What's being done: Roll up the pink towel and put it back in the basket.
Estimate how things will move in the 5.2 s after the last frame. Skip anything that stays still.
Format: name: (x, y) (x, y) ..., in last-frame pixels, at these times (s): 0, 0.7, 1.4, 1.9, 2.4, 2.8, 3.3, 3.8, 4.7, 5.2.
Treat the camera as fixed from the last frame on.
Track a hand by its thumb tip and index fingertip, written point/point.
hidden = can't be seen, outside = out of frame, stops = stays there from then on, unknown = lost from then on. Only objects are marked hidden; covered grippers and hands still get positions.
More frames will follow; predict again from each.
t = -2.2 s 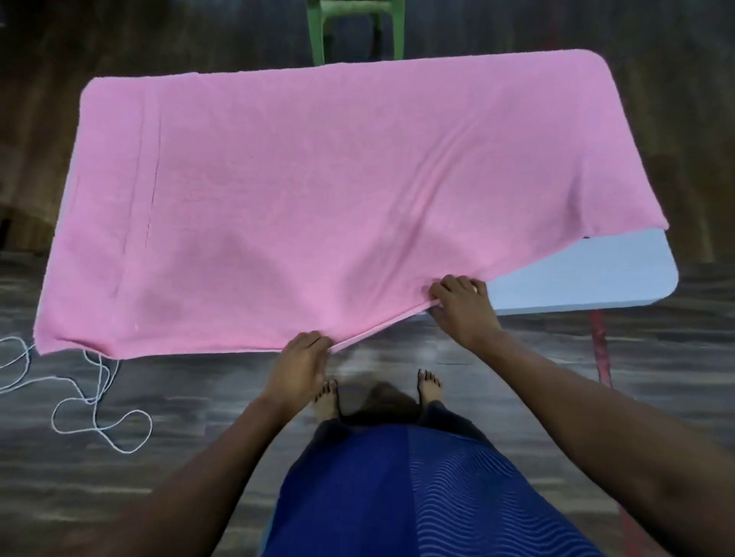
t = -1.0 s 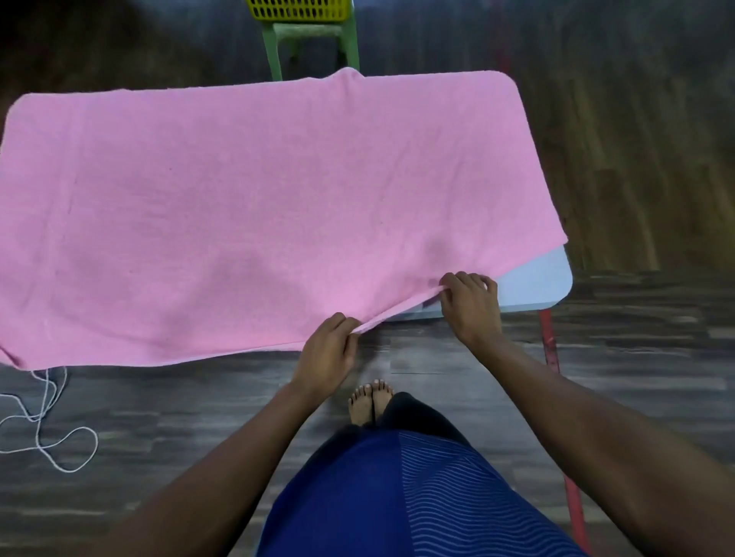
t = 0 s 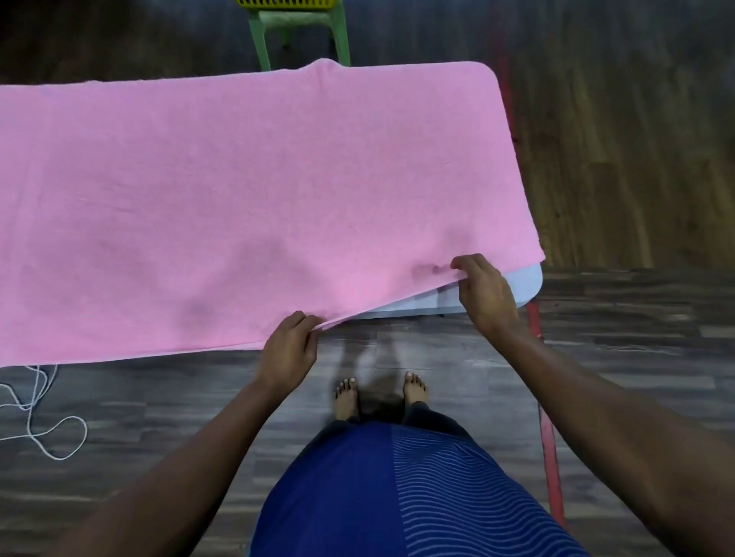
pink towel: (247, 201) (275, 194) (275, 197) (281, 205) (281, 205) (281, 205) (281, 205) (301, 227) (293, 222) (289, 225)
left hand: (312, 332)/(322, 321) (467, 311)/(471, 308) (456, 321)/(462, 319) (224, 318)/(233, 312) outside outside outside outside outside outside
right hand: (471, 281)/(456, 269) (517, 304)/(506, 305) (541, 324)/(529, 309) (279, 286)/(262, 293) outside outside outside outside outside outside

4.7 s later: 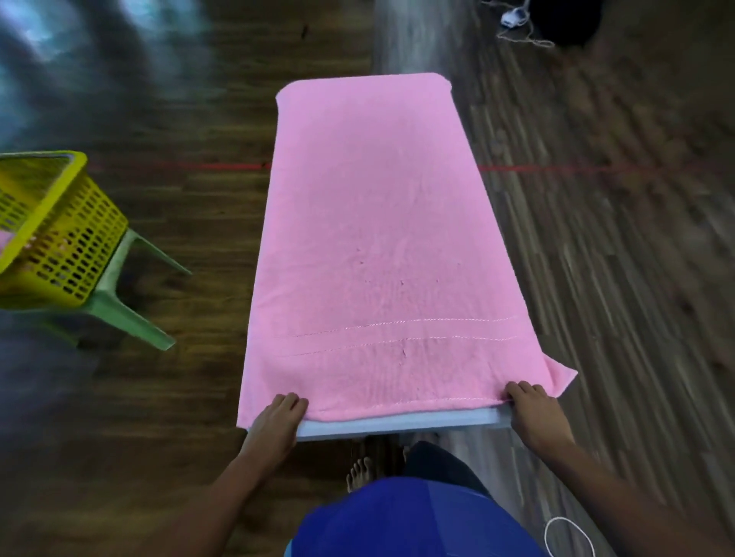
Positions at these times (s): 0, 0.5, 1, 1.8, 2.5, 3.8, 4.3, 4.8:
pink towel: (377, 212) (379, 216) (378, 215) (379, 225) (380, 228) (380, 230) (382, 240) (382, 244)
left hand: (288, 447)/(302, 418) (257, 452)/(273, 421) (260, 433)/(273, 412) (272, 424)/(274, 392) (266, 393)/(267, 387) (269, 404)/(274, 383) (273, 388)/(270, 392) (271, 398)/(275, 381)
right hand: (521, 419)/(512, 408) (537, 428)/(527, 421) (537, 414)/(528, 409) (521, 406)/(517, 395) (524, 383)/(524, 372) (511, 392)/(510, 377) (513, 374)/(512, 373) (505, 374)/(501, 363)

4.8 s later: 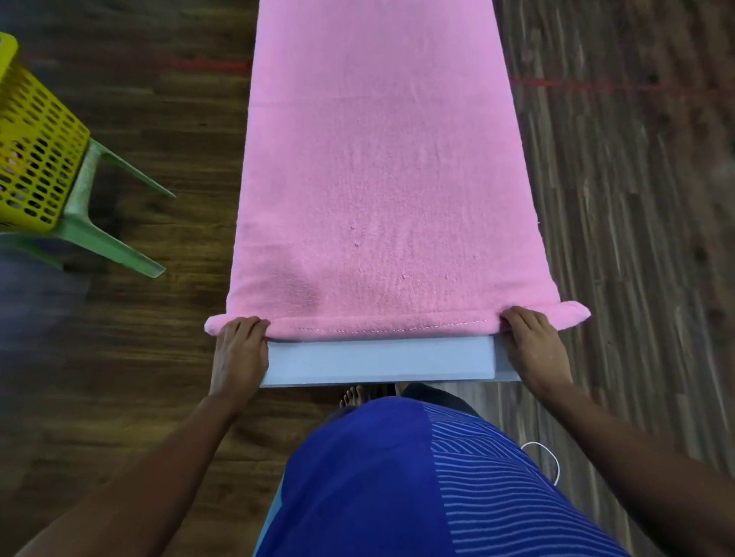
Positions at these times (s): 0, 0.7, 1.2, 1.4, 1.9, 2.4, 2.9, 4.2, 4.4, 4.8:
pink towel: (385, 172) (384, 165) (382, 167) (382, 164) (383, 174) (381, 171) (382, 184) (383, 209) stops
left hand: (258, 345)/(262, 328) (262, 345)/(262, 323) (256, 320)/(258, 317) (256, 333)/(261, 319) (260, 314)/(260, 320) (262, 323)/(266, 311) (263, 321)/(267, 301) (266, 312)/(264, 321) (256, 312)/(257, 301) (263, 318)/(263, 309)
right hand: (512, 330)/(508, 319) (502, 340)/(500, 321) (503, 318)/(504, 307) (502, 327)/(501, 318) (496, 308)/(497, 304) (503, 319)/(495, 306) (503, 317)/(503, 304) (497, 312)/(496, 310) (505, 302)/(512, 302) (504, 307)/(505, 303)

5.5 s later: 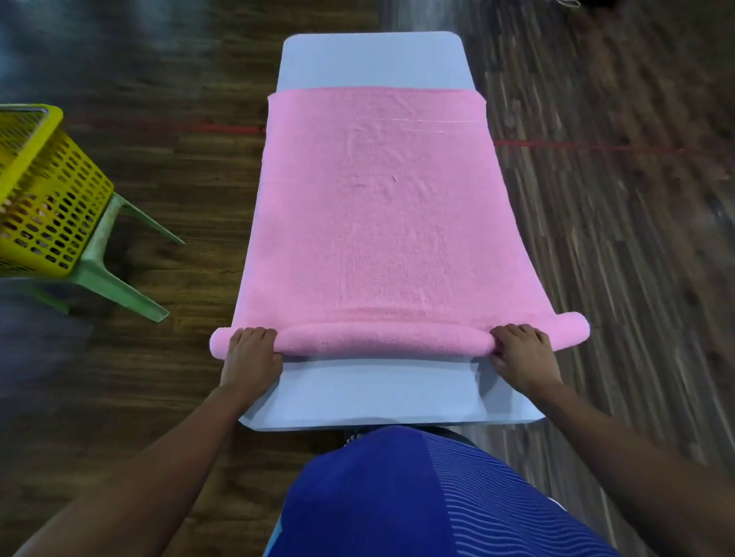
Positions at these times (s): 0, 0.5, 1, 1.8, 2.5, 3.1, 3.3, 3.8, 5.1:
pink towel: (388, 264) (390, 269) (390, 283) (389, 281) (391, 286) (390, 307) (391, 298) (389, 299) (393, 308)
left hand: (273, 354)/(272, 346) (267, 363)/(272, 333) (270, 337)/(265, 334) (276, 333)/(280, 318) (277, 325)/(278, 314) (275, 323)/(274, 327) (291, 318)/(285, 316) (292, 331)/(287, 321) (291, 339)/(292, 304)
right hand: (499, 355)/(498, 344) (503, 365)/(498, 338) (491, 333)/(495, 322) (493, 337)/(489, 325) (490, 325)/(492, 320) (476, 328)/(479, 320) (485, 317)/(484, 308) (477, 326)/(477, 312) (469, 350)/(463, 313)

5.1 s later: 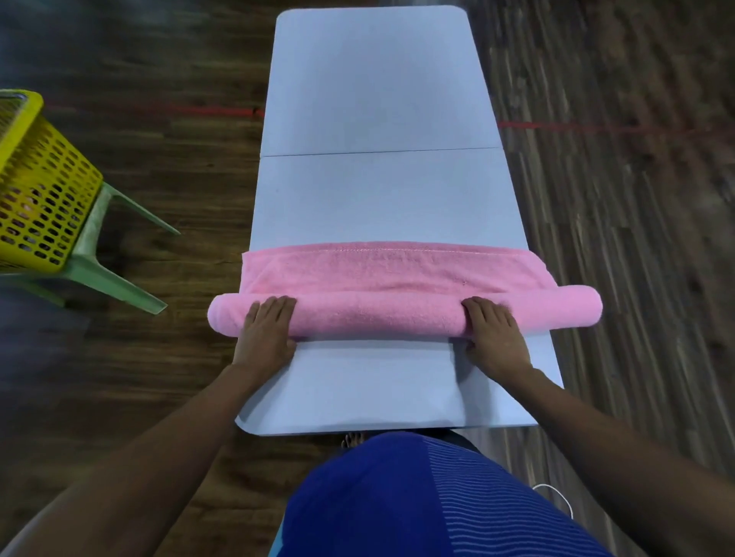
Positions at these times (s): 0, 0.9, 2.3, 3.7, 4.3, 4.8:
pink towel: (396, 310) (399, 293) (396, 315) (13, 315) outside outside
left hand: (290, 343)/(291, 307) (300, 311)/(303, 284) (392, 360)/(385, 338) outside outside outside
right hand: (475, 352)/(468, 314) (473, 312)/(465, 285) (371, 310)/(442, 289) outside outside outside

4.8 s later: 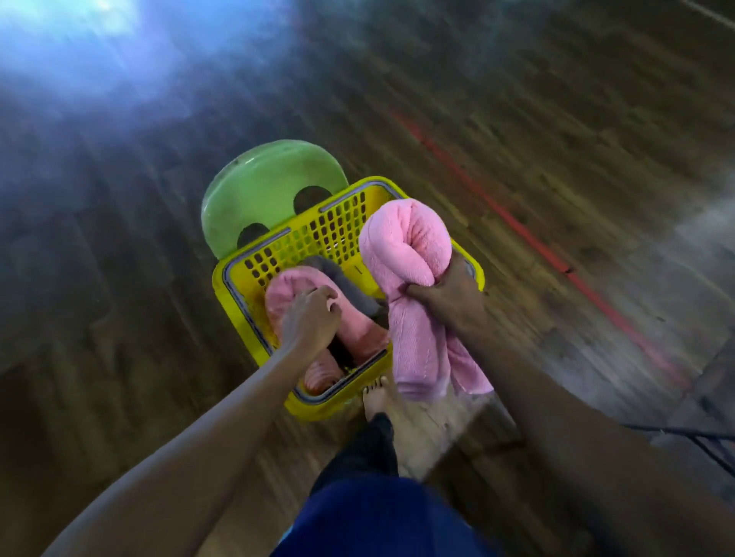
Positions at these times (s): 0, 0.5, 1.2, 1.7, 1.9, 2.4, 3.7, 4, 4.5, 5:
pink towel: (416, 296) (392, 235) (384, 262) (382, 280) (384, 279) (384, 278) (382, 284) stops
pink towel: (319, 322) (319, 322) (319, 322) (319, 322) (319, 322) (319, 322) (310, 312) (310, 318) (317, 310) (325, 302)
left hand: (333, 304)/(335, 296) (363, 323)/(358, 333) (367, 336)/(372, 356) (363, 340)/(370, 356) (364, 338)/(370, 356) (364, 338)/(371, 354) (332, 339)/(322, 338) (278, 353)/(241, 353) unknown
right hand: (400, 285)/(441, 255) (377, 233)/(403, 203) (375, 265)/(393, 234) (371, 290)/(393, 259) (385, 307)/(397, 267) (373, 311)/(371, 297) (317, 317)/(338, 287) (284, 344)/(326, 299) unknown

